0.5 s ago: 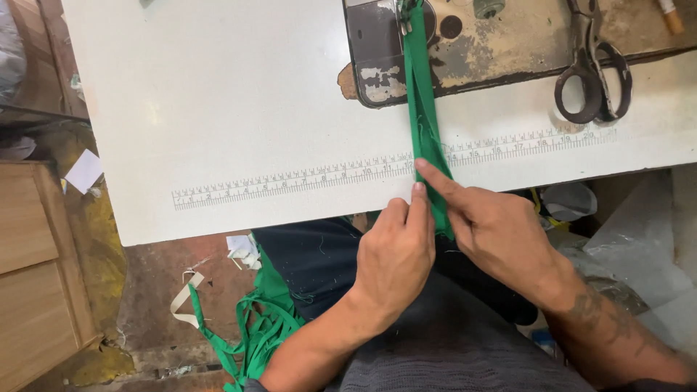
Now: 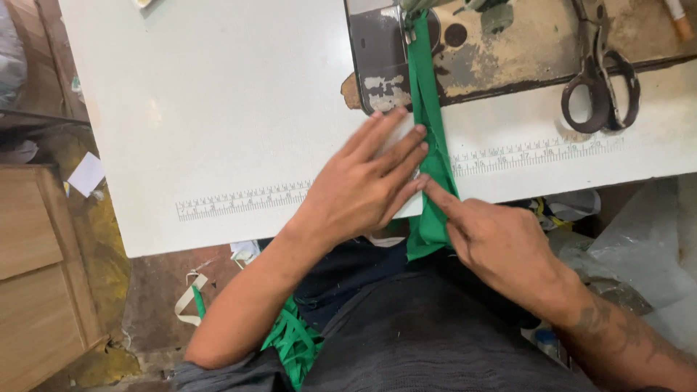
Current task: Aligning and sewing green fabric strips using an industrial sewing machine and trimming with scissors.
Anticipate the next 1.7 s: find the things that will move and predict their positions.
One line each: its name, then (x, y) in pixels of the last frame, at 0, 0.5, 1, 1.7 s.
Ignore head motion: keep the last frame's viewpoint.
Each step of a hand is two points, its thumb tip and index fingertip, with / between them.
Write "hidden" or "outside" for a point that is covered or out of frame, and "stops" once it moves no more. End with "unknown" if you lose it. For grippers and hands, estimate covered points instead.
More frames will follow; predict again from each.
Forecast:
green fabric strip: (431, 147) (425, 132) (430, 133) (426, 92)
left hand: (429, 186)/(427, 145) (417, 190)/(423, 150) (413, 196)/(426, 157) (403, 128)/(418, 103)
right hand: (454, 221)/(426, 178) (424, 172)/(420, 105) (427, 179)/(421, 115) (425, 124)/(416, 59)

